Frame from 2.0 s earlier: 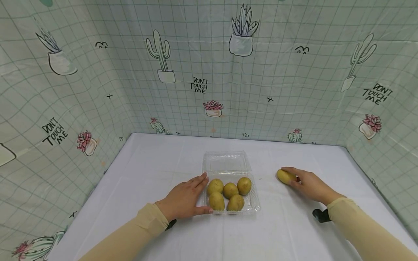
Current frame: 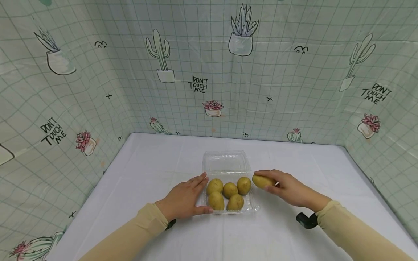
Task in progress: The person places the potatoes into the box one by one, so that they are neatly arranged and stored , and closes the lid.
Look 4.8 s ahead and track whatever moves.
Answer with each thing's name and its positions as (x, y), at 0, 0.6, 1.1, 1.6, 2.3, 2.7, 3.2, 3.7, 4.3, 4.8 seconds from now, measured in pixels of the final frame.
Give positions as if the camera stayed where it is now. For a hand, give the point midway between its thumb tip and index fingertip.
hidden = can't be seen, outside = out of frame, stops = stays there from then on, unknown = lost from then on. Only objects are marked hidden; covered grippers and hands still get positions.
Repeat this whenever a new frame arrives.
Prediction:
oval yellow potato: (263, 182) (256, 189) (254, 190) (252, 193) (249, 195) (248, 195) (247, 198) stops
right hand: (260, 180) (254, 187) (252, 190) (249, 191) (248, 192) (247, 192) (247, 194) (247, 193) (248, 186) (248, 175)

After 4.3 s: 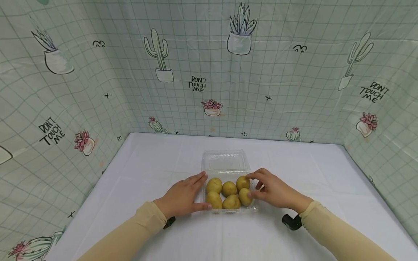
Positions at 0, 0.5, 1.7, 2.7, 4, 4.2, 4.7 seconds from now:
clear plastic clamshell box: (227, 183) (227, 183) (228, 180) (229, 186) (229, 191) stops
left hand: (210, 189) (213, 182) (211, 170) (209, 169) (205, 186) stops
right hand: (247, 185) (247, 174) (250, 168) (255, 173) (264, 183) (262, 186) (261, 191)

